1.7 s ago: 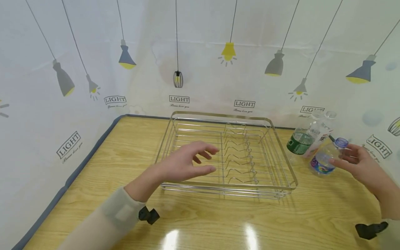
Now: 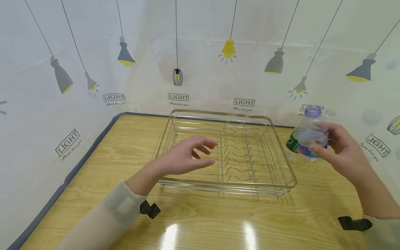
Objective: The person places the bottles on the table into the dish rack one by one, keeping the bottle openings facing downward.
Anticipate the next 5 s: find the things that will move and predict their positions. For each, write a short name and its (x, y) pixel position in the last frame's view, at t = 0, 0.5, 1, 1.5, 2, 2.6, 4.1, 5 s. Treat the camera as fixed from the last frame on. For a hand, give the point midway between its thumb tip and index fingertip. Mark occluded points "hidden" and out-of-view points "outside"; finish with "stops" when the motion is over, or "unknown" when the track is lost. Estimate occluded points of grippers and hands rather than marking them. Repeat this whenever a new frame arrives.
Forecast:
small clear bottle with blue and purple label: (312, 135) (283, 137) (254, 142) (234, 151) (231, 151) (226, 148) (222, 135) (224, 133)
left hand: (215, 152) (216, 149) (216, 145) (223, 150) (224, 152) (218, 147) (217, 143) (207, 141)
right hand: (309, 136) (279, 138) (254, 143) (237, 151) (233, 152) (239, 146) (230, 130) (227, 127)

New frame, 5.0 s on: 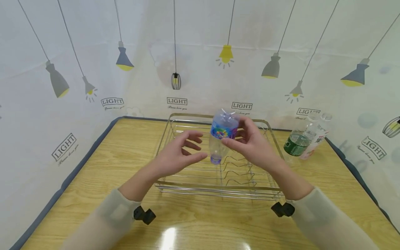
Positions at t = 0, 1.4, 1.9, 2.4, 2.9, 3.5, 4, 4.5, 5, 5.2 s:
small clear bottle with blue and purple label: (222, 135) (203, 101) (191, 99) (183, 110) (180, 118) (179, 123) stops
left hand: (206, 144) (169, 155) (170, 159) stops
right hand: (225, 130) (207, 98) (196, 95) (187, 106) (184, 114) (184, 118) stops

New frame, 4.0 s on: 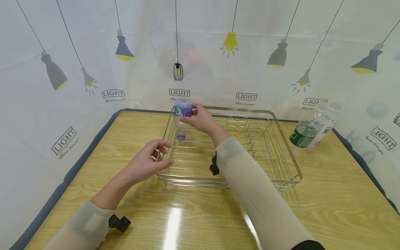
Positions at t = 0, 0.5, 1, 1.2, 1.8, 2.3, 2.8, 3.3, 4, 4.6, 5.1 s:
right hand: (186, 113) (188, 114) (188, 113) (189, 113) (193, 103) (198, 89) (235, 88) (304, 92) (341, 109) (330, 118) (324, 121)

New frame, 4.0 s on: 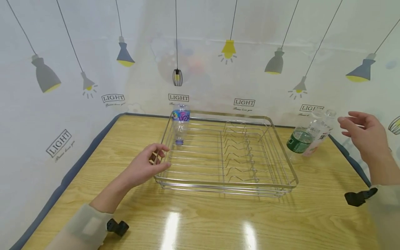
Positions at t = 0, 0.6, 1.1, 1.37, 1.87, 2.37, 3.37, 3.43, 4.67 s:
tea bottle with pink and white label: (319, 133) (319, 133) (319, 132) (320, 133) (321, 133) (330, 135) (355, 106) (351, 107) (261, 134)
left hand: (172, 156) (172, 156) (172, 156) (172, 156) (172, 156) (172, 157) (172, 157) (172, 156) (181, 142)
right hand: (337, 115) (326, 124) (320, 127) (320, 129) (317, 133) (331, 132) (348, 103) (342, 103) (253, 127)

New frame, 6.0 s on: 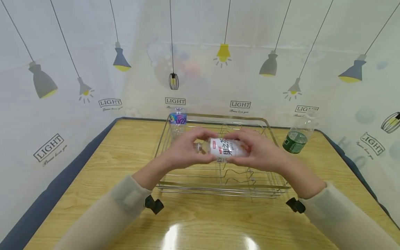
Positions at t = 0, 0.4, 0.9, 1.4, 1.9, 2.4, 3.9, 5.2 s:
tea bottle with pink and white label: (227, 149) (220, 145) (218, 146) (221, 143) (222, 140) (218, 137) (215, 130) (221, 124)
left hand: (216, 147) (204, 146) (200, 147) (205, 147) (214, 142) (212, 137) (208, 130) (184, 140)
right hand: (225, 148) (238, 144) (240, 145) (241, 135) (233, 123) (232, 115) (220, 127) (227, 120)

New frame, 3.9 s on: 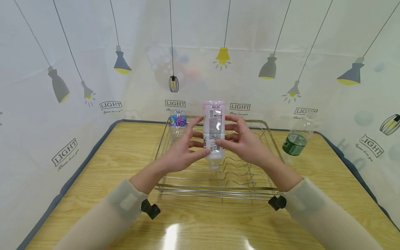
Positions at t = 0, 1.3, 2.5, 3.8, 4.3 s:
tea bottle with pink and white label: (214, 133) (220, 127) (212, 107) (199, 103) (197, 115)
left hand: (208, 133) (184, 142) (165, 160) stops
right hand: (220, 129) (226, 123) (219, 105) (204, 102) (202, 113)

